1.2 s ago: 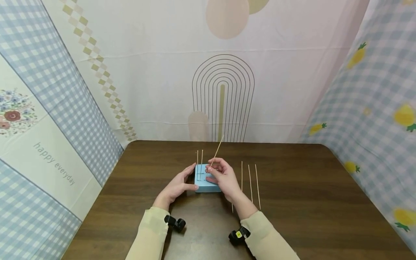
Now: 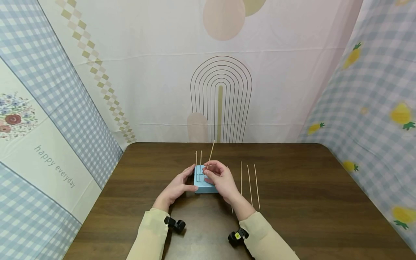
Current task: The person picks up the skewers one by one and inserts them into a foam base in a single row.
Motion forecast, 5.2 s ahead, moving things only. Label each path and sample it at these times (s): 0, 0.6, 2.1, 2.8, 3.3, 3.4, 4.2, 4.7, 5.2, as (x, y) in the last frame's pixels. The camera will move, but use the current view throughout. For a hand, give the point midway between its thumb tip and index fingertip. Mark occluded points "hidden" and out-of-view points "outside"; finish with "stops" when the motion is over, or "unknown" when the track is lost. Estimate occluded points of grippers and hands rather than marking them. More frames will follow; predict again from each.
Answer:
wooden skewer: (211, 155) (208, 159) (205, 165) stops
right hand: (206, 169) (205, 171) (204, 176) (204, 175) (204, 176) (204, 176) (204, 176) (204, 176) (216, 171)

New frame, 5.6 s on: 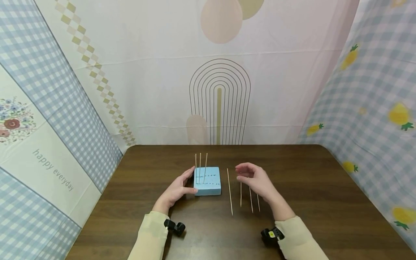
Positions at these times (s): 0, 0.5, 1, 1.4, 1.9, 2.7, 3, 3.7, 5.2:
wooden skewer: (258, 199) (258, 199) (258, 199) (258, 199) (255, 189) (257, 190) (258, 187) (256, 181) (229, 154)
right hand: (238, 173) (257, 179) (258, 183) (257, 184) (256, 184) (258, 184) (260, 182) (257, 177) (224, 161)

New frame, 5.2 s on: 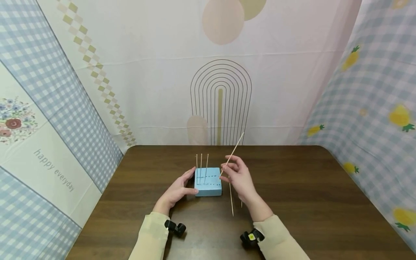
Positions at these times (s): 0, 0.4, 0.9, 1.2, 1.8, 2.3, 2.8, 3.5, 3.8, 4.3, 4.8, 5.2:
wooden skewer: (231, 155) (220, 157) (217, 159) (216, 160) (214, 163) (213, 163) (211, 165) (211, 167) stops
right hand: (225, 162) (214, 167) (211, 170) (210, 171) (209, 174) (210, 175) (209, 175) stops

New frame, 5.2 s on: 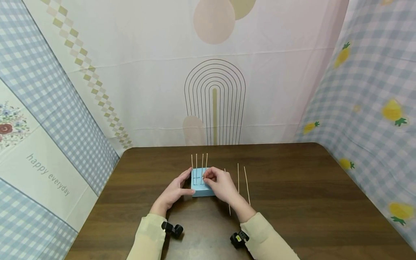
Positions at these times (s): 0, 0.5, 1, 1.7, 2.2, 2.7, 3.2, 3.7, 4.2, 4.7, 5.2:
wooden skewer: (248, 187) (248, 187) (248, 187) (248, 187) (248, 187) (248, 187) (248, 187) (249, 190) (249, 190) (250, 189) (250, 178)
right hand: (206, 178) (206, 178) (205, 178) (213, 175) (241, 171) (248, 178) (248, 181) (247, 181) (248, 181) (249, 180) (247, 173)

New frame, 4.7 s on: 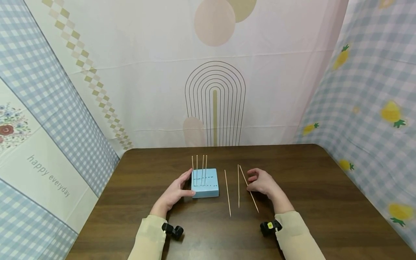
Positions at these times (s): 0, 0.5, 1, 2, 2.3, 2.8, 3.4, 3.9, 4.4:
wooden skewer: (249, 188) (248, 178) (248, 173) (236, 162) (221, 157) (215, 159) (216, 160) (214, 163) (215, 166)
right hand: (249, 181) (247, 174) (246, 166) (234, 160) (219, 163) (212, 166) (210, 168) (210, 170) (210, 175)

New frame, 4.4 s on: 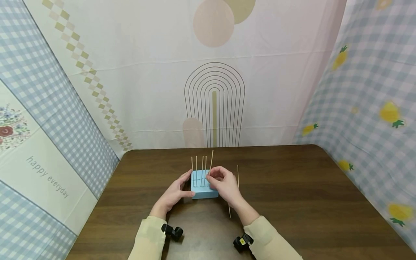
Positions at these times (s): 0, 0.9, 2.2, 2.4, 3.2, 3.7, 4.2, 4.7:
right hand: (209, 176) (208, 178) (208, 180) (208, 180) (208, 180) (209, 179) (214, 176) (232, 173)

